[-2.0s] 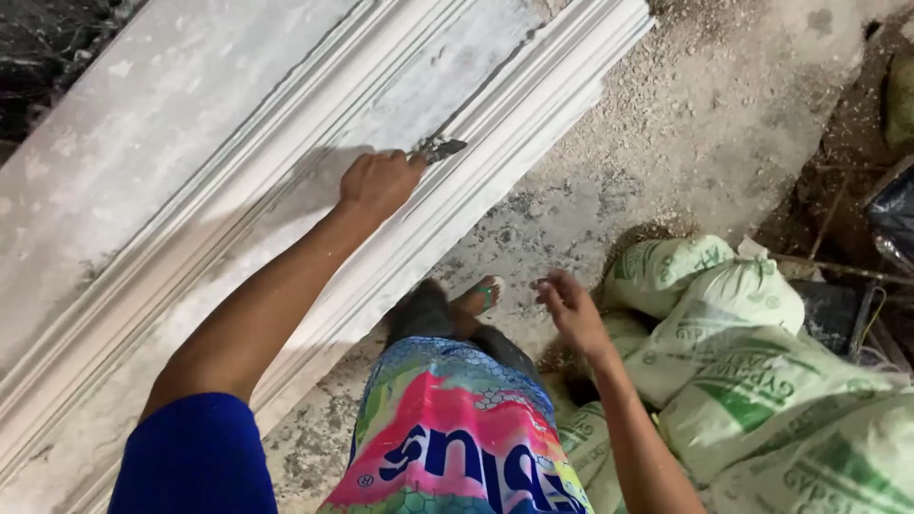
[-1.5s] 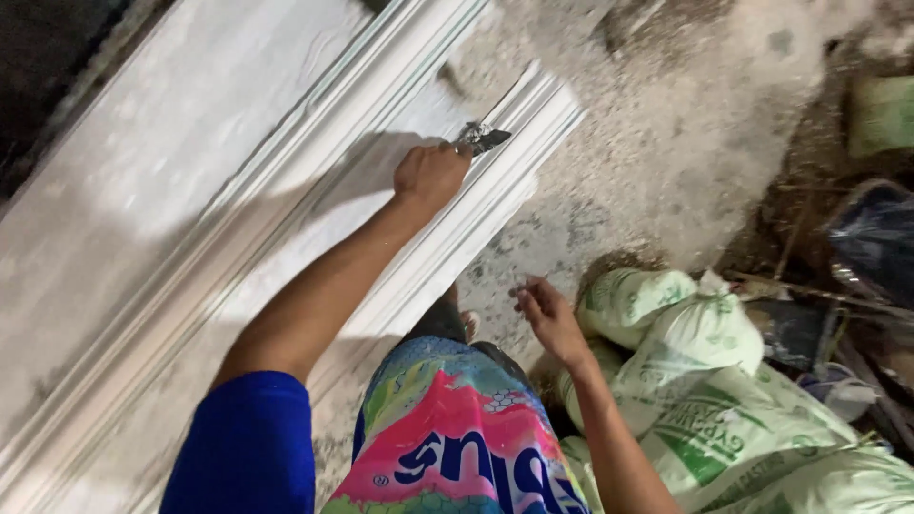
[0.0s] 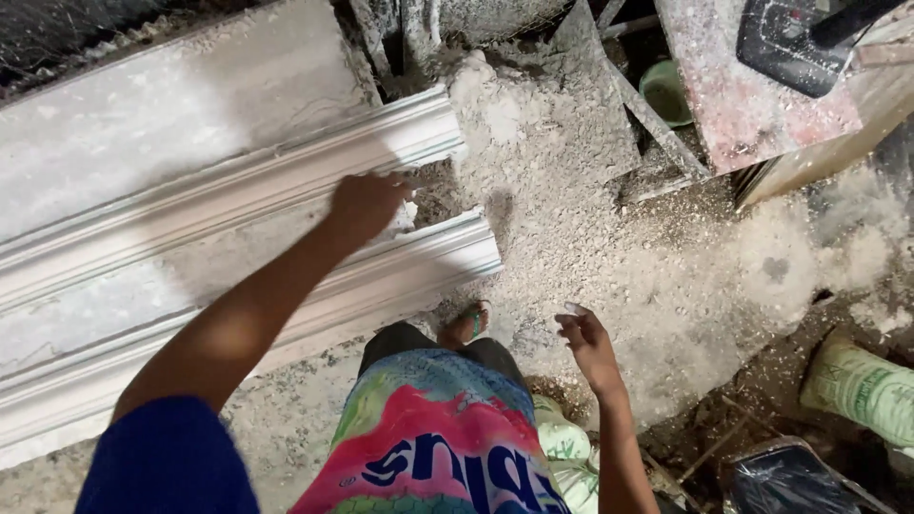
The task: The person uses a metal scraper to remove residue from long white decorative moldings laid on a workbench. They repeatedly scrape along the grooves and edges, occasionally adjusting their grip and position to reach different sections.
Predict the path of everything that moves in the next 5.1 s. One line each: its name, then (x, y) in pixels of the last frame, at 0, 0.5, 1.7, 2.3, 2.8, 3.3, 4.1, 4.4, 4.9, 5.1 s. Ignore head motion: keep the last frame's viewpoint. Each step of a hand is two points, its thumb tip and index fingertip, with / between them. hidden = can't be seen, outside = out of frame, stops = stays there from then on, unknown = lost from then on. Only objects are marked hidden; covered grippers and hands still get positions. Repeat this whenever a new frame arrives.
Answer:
metal scraper with purple handle: (401, 190) (338, 222) (355, 314) (441, 285) (420, 280) (295, 329) (369, 330) (367, 325) (300, 350) (255, 371)
left hand: (397, 200)/(401, 198) (315, 243)/(329, 234) (336, 351)/(343, 337) (428, 331)/(434, 308) (401, 315)/(409, 273) (324, 366)/(314, 353) (428, 330)/(385, 335) (437, 317)/(387, 323) (362, 347)/(317, 347) (308, 367)/(274, 365)
right hand: (563, 316)/(565, 307) (525, 332)/(531, 321) (489, 293)/(471, 280) (488, 294)/(469, 280) (512, 301)/(516, 294) (465, 234)/(464, 228) (395, 300)/(369, 298) (407, 284)/(383, 290) (400, 301)/(374, 299) (396, 305)/(368, 302)

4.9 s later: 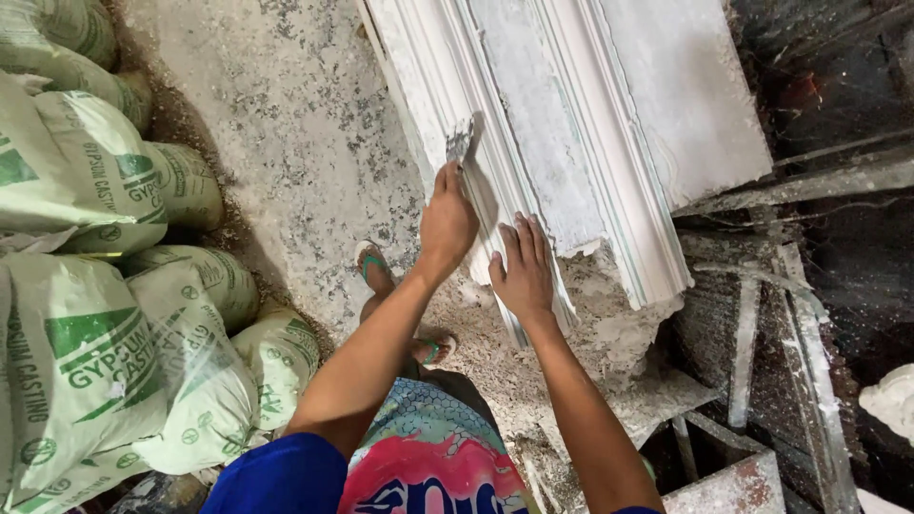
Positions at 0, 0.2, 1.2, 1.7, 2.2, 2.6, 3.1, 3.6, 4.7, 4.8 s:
metal scraper with purple handle: (457, 150) (438, 102) outside outside outside outside outside outside outside outside
left hand: (457, 215)/(456, 166) (440, 159)/(439, 121) outside outside outside outside outside outside outside outside
right hand: (497, 252)/(501, 226) (494, 248)/(499, 220) outside outside outside outside outside outside outside outside

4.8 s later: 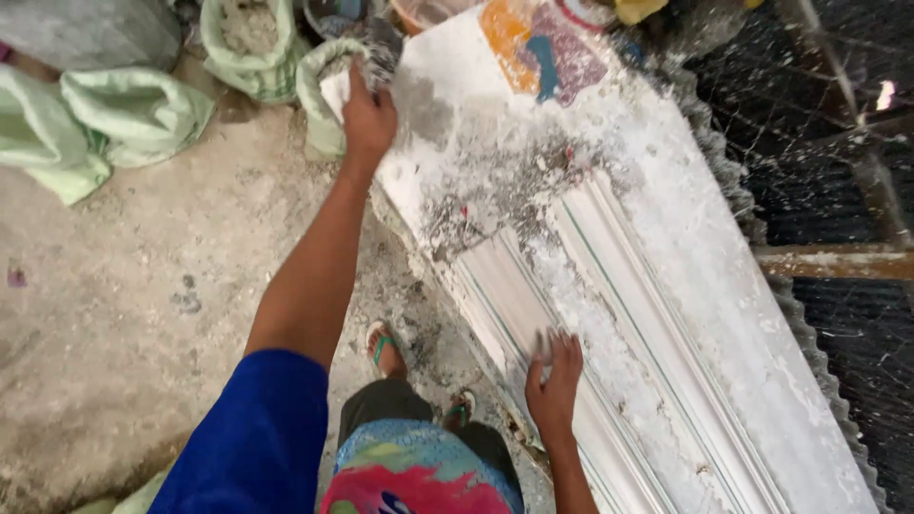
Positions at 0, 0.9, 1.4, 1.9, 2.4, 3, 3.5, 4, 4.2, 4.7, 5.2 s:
metal scraper with purple handle: (377, 69) (389, 216) (482, 359) (549, 434) (553, 425) (562, 437) (562, 432) (550, 410) (527, 371) (494, 320) (476, 283)
left hand: (380, 86)/(355, 53) (393, 258)/(379, 226) (479, 420)/(472, 373) (555, 495)/(556, 462) (566, 461)/(550, 434) (574, 474)/(558, 444) (573, 470)/(564, 442) (565, 449)/(549, 416) (539, 407)/(528, 377) (506, 353)/(494, 325) (484, 305)/(466, 279)
right hand: (539, 359)/(550, 332) (537, 362)/(552, 340) (545, 387)/(565, 360) (572, 455)/(597, 418) (585, 453)/(604, 429) (590, 456)/(604, 430) (592, 456)/(604, 431) (593, 457)/(604, 432) (592, 455)/(604, 430) (593, 454)/(607, 431) (585, 445)/(600, 424)

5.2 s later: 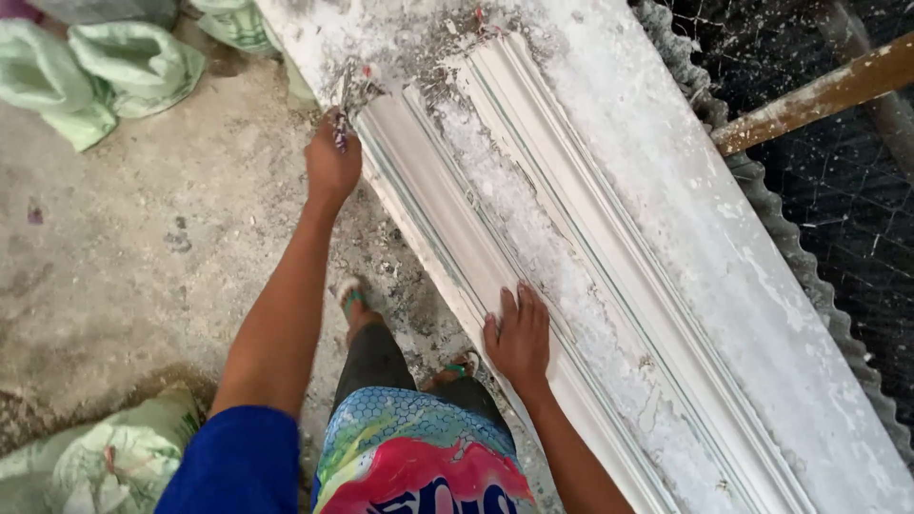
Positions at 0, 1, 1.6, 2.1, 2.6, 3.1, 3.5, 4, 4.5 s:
metal scraper with purple handle: (343, 109) (438, 274) (502, 365) (524, 402) outside outside outside outside outside
left hand: (351, 133)/(336, 109) (395, 267)/(410, 272) (463, 359)/(481, 345) (513, 407)/(504, 383) outside outside outside outside outside
right hand: (490, 316)/(504, 291) (411, 498)/(430, 502) (388, 513)/outside outside outside outside outside outside outside

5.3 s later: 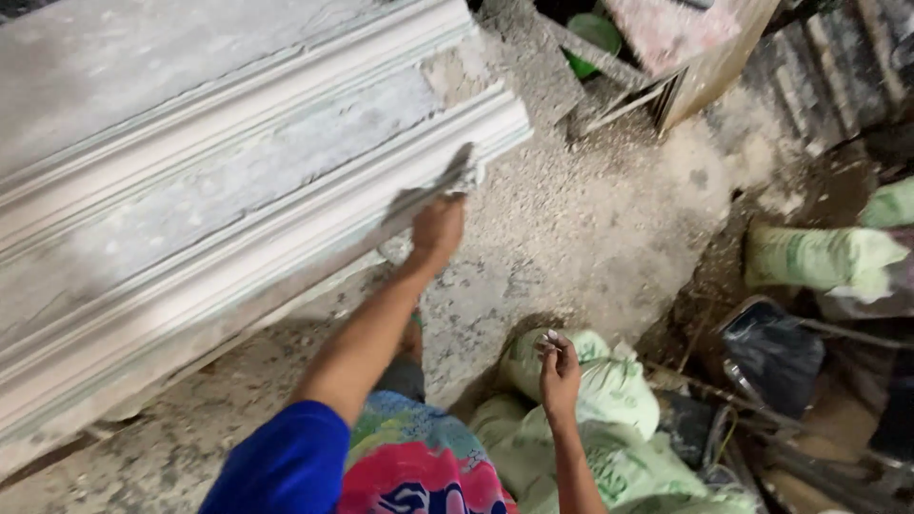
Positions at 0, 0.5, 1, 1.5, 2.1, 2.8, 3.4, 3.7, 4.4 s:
metal scraper with purple handle: (460, 184) (488, 168) (532, 109) (432, 100) (429, 77) (382, 285) (407, 505) outside outside
left hand: (461, 196)/(459, 210) (487, 180)/(486, 192) (526, 130)/(532, 81) (396, 122)/(419, 100) (422, 85)/(427, 87) (406, 309)/(391, 304) (425, 483)/(429, 483) (351, 508)/(356, 504) outside
right hand: (554, 349)/(549, 334) (607, 301)/(601, 305) (638, 223)/(632, 218) (652, 224)/(650, 221) (655, 231)/(654, 233) (524, 209)/(518, 201) (423, 253)/(426, 256) (313, 335)/(340, 326) outside

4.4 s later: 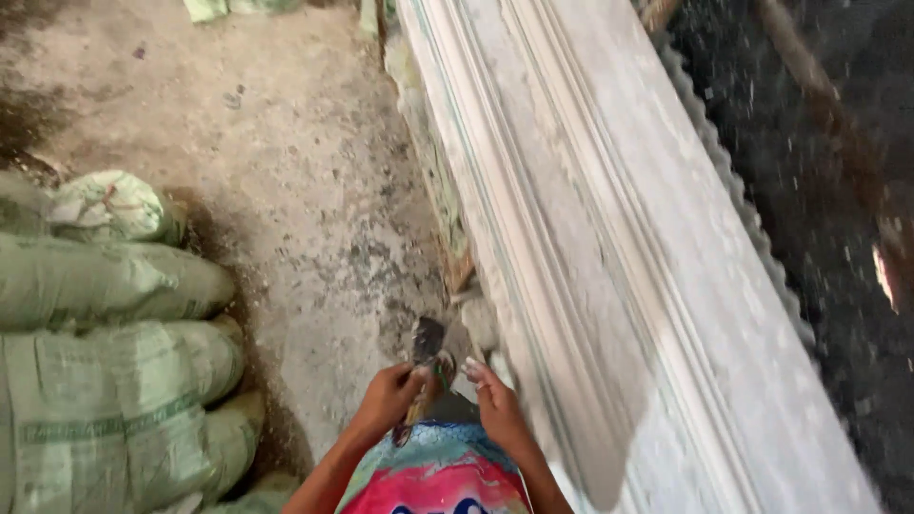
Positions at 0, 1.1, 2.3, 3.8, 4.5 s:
metal scraper with purple handle: (424, 351) (422, 37) outside outside outside
left hand: (423, 371)/(406, 392) (405, 8)/(408, 21) outside outside outside
right hand: (479, 384)/(468, 360) (424, 56)/(438, 46) outside (449, 19)/(464, 27) (472, 119)/(483, 161)

